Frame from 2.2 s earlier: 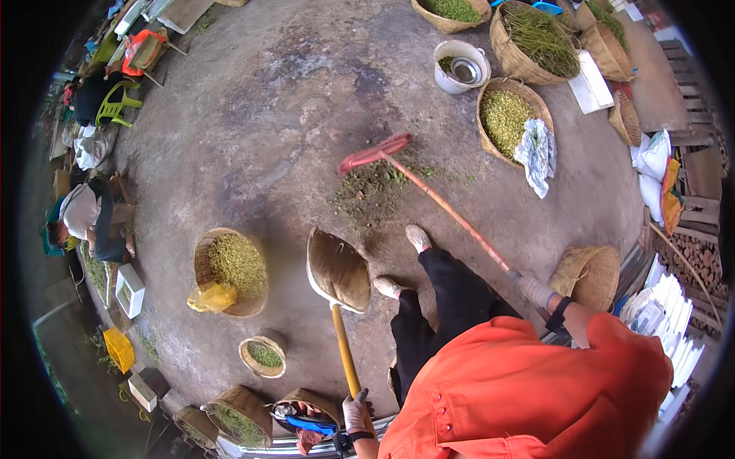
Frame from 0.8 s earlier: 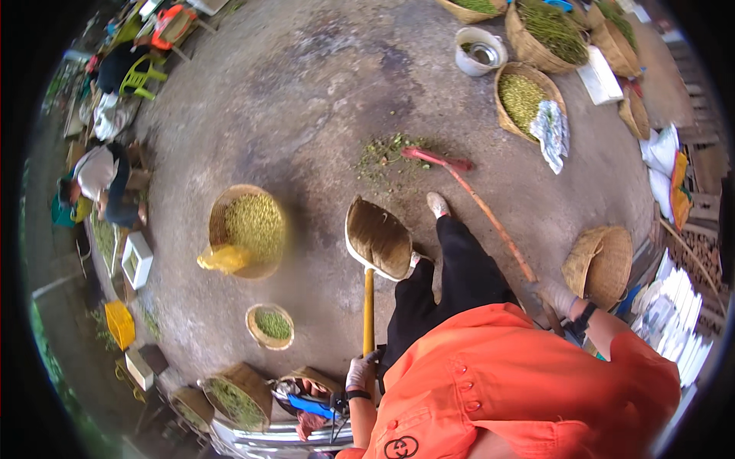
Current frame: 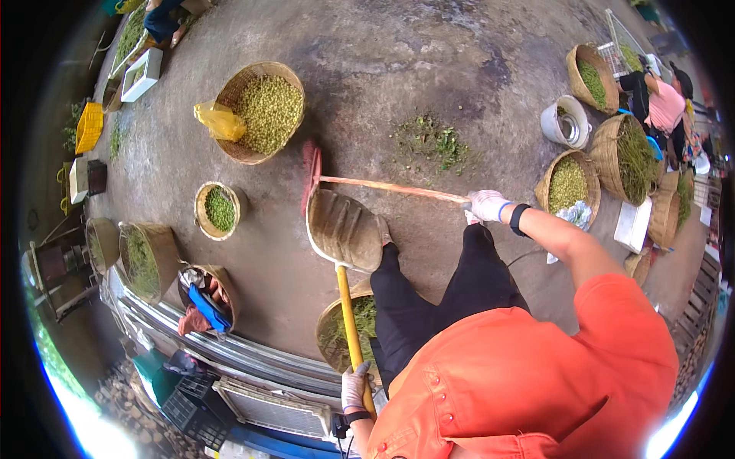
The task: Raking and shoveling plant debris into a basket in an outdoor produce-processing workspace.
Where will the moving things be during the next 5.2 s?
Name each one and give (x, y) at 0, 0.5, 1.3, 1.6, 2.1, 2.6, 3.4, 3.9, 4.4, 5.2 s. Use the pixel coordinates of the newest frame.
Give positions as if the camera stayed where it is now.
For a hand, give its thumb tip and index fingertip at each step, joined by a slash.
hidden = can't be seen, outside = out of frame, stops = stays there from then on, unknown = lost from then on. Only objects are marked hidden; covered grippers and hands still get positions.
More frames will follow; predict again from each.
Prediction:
red long-handled broom: (385, 186) (508, 167) (503, 179) (519, 162) (499, 140) (531, 207) (524, 218) (545, 176) (534, 233) (540, 234)
white shovel with yellow handle: (341, 264) (399, 262) (475, 288) (481, 273) (479, 247) (479, 235) (476, 244) (475, 251) (477, 252) (477, 264)
pile of green plant debris: (433, 142) (433, 142) (433, 142) (433, 142) (433, 142) (446, 182) (457, 199) (450, 194) (451, 199) (451, 206)
left hand: (369, 363)/(366, 367) (460, 345)/(459, 351) (516, 354)/(515, 359) (510, 344)/(509, 348) (506, 315)/(509, 320) (515, 298)/(514, 304) (516, 312)/(514, 317) (504, 330)/(501, 332) (508, 329)/(506, 333) (513, 333)/(510, 337)
right hand: (465, 206)/(476, 207) (596, 196)/(602, 196) (581, 178)/(585, 170) (603, 198)/(609, 192) (553, 189)/(555, 187) (623, 265)/(625, 263) (607, 268)/(610, 266) (603, 232)/(606, 232) (618, 298)/(620, 293) (615, 280)/(616, 279)

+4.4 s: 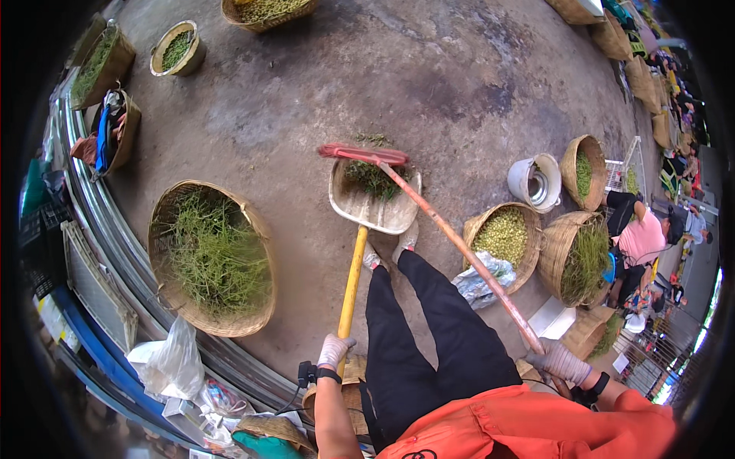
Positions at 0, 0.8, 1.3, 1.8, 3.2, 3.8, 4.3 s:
red long-handled broom: (446, 227) (454, 225) (442, 248) (506, 187) (425, 222) (484, 178) (465, 221)
white shovel with yellow handle: (364, 227) (358, 240) (358, 241) (352, 252) (358, 253) (301, 312) (213, 390)
pile of green plant debris: (373, 176) (368, 182) (367, 192) (370, 198) (365, 179) (239, 168) (144, 272)
left hand: (354, 342)/(350, 345) (359, 350)/(352, 353) (352, 354)/(347, 352) (334, 363)/(330, 361) (370, 364)/(361, 363) (411, 417)/(403, 416) (362, 446)/(361, 451)
right hand: (527, 367)/(532, 362) (534, 339)/(535, 338) (521, 357)/(523, 358) (531, 272)/(537, 273) (549, 352)/(557, 349) (557, 300)/(562, 295) (525, 302)/(530, 298)

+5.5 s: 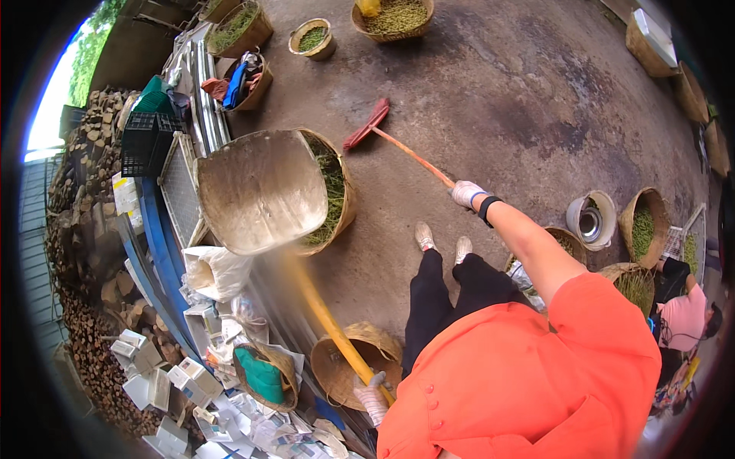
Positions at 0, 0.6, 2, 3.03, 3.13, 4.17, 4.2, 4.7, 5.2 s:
red long-handled broom: (411, 153) (520, 212) (429, 253) (397, 61) (394, 64) (291, 46) (291, 44) (235, 88) (266, 61)
white shovel with yellow handle: (281, 247) (386, 228) (397, 244) (366, 107) (365, 109) (297, 91) (296, 90) (296, 103) (295, 100)
left hand: (383, 374)/(369, 371) (387, 363)/(381, 357) (378, 319)/(375, 320) (389, 162)/(389, 168) (388, 162)/(388, 168) (330, 107)/(332, 113) (329, 107)/(332, 113) (336, 101)/(343, 106) (339, 81)/(346, 83)
right hand: (448, 193)/(459, 200) (570, 292)/(576, 299) (469, 344)/(474, 346) (450, 77)/(455, 77) (463, 70)/(470, 69) (326, 18)/(330, 14) (325, 13)/(328, 8) (261, 67)/(268, 63) (287, 15)/(292, 8)

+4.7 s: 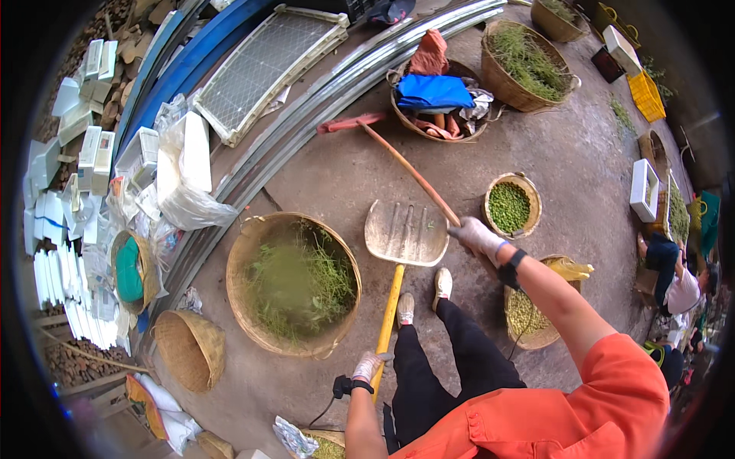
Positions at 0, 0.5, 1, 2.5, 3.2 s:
red long-handled broom: (413, 172) (458, 242) (456, 208) (415, 243) (410, 256)
white shovel with yellow handle: (401, 265) (408, 259) (409, 258) (272, 358) (231, 340)
left hand: (392, 355)/(388, 360) (422, 347)/(421, 350) (424, 342)/(422, 345) outside outside
right hand: (451, 229)/(459, 236) (529, 303)/(539, 312) (522, 280)/(533, 284) (489, 312)/(500, 315) (481, 325)/(490, 330)

